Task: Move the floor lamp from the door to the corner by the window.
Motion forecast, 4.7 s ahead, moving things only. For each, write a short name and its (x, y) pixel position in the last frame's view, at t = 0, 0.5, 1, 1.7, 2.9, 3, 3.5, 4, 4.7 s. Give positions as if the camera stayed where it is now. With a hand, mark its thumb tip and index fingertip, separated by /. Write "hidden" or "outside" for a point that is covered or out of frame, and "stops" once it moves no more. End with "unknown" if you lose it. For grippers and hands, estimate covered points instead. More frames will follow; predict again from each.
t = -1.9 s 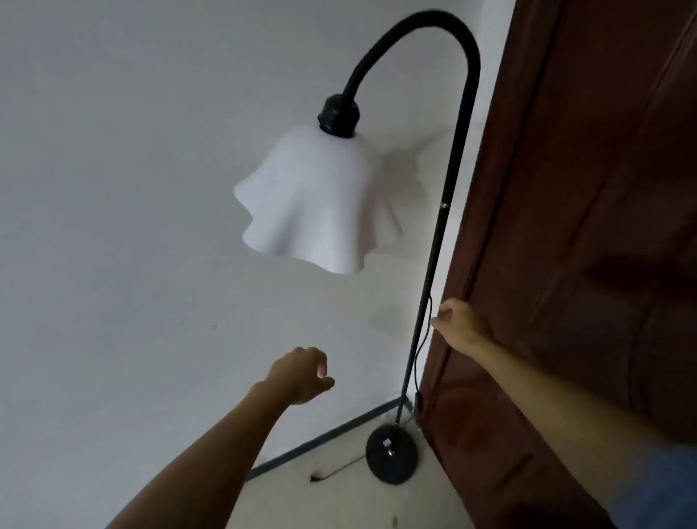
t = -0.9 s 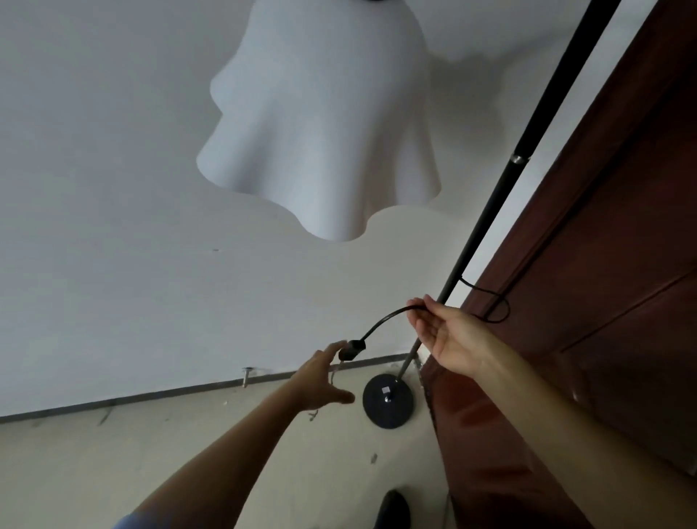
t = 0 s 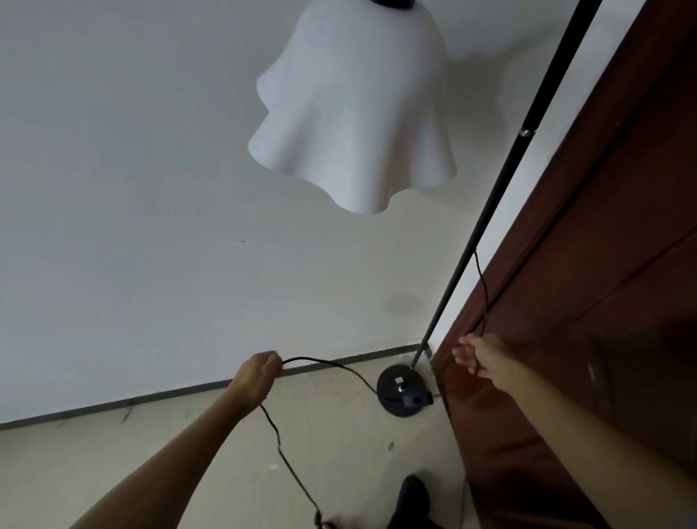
black floor lamp with white shade: (525, 136) (525, 136) (525, 136) (483, 134) outside hidden hidden hidden hidden
black power cord with switch and plug: (348, 370) (312, 345) (347, 345) (393, 355) outside outside outside outside outside
left hand: (281, 355)/(276, 378) (280, 344)/(284, 362) (273, 328)/(250, 353) (328, 333)/(324, 353) outside outside outside unknown
right hand: (470, 339)/(460, 347) (320, 356)/(324, 364) (439, 342)/(439, 348) (425, 233)/(446, 259) outside outside outside outside outside

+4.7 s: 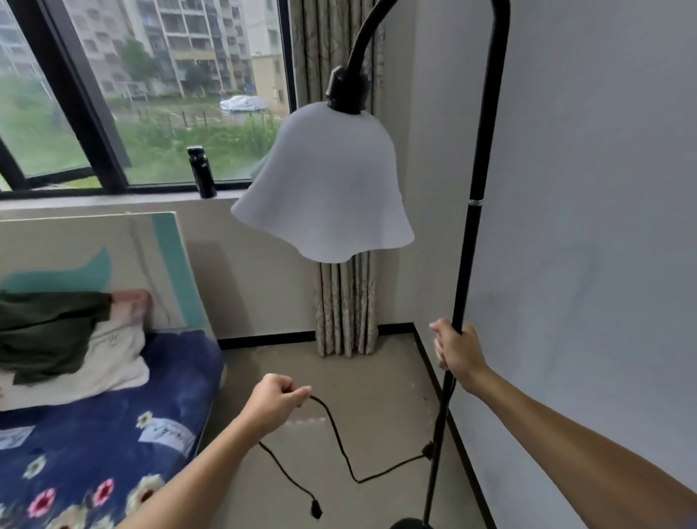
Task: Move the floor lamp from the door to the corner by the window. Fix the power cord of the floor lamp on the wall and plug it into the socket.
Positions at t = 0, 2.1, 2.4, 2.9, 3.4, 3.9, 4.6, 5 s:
black floor lamp with white shade: (475, 206) hidden hidden (392, 279) stops
black power cord with switch and plug: (357, 480) hidden hidden hidden (413, 303) (419, 321) (427, 318) (422, 311)

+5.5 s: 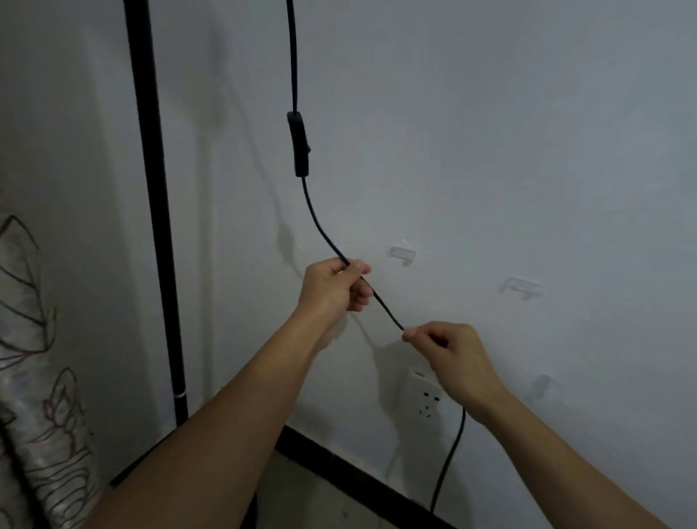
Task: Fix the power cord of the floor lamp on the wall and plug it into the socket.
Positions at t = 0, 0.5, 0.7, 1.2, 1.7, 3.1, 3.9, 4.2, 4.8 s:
black power cord with switch and plug: (381, 303) (380, 249) (382, 248) (384, 260) (410, 258) (490, 293) (487, 282) stops
left hand: (359, 263)/(370, 272) (340, 259)/(343, 259) (337, 259)/(340, 260) (336, 268)/(341, 270) (357, 284)/(360, 275) (468, 292)/(458, 298) (515, 467)/(528, 470) (516, 456)/(521, 460) (575, 477)/(590, 500)
right hand: (407, 327)/(411, 350) (435, 240)/(427, 240) (430, 251)/(424, 251) (432, 260)/(428, 263) (469, 360)/(454, 378) (555, 314)/(557, 324) (569, 366)/(572, 365) (553, 376)/(560, 367) (543, 365)/(557, 360)

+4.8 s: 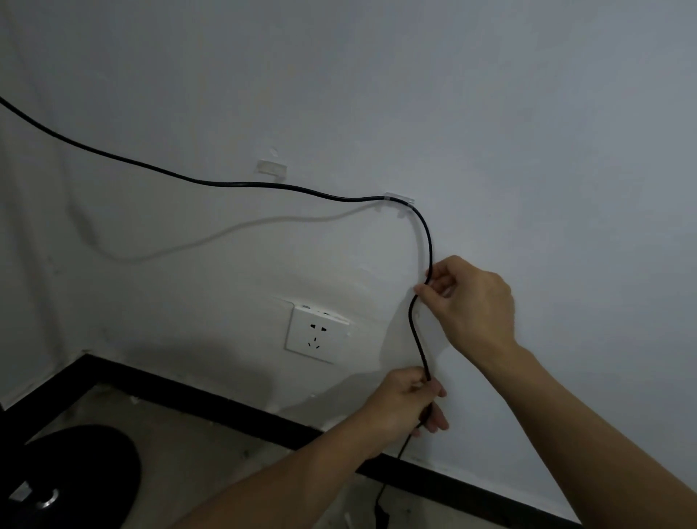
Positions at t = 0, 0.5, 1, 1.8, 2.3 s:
left hand: (438, 380)/(447, 397) (414, 373)/(416, 389) (382, 357)/(380, 377) (327, 338)/(329, 346) (321, 311)/(310, 328)
right hand: (417, 282)/(429, 277) (418, 287)/(442, 279) (413, 308)/(416, 318) (443, 264)/(446, 272) (415, 288)/(425, 302)

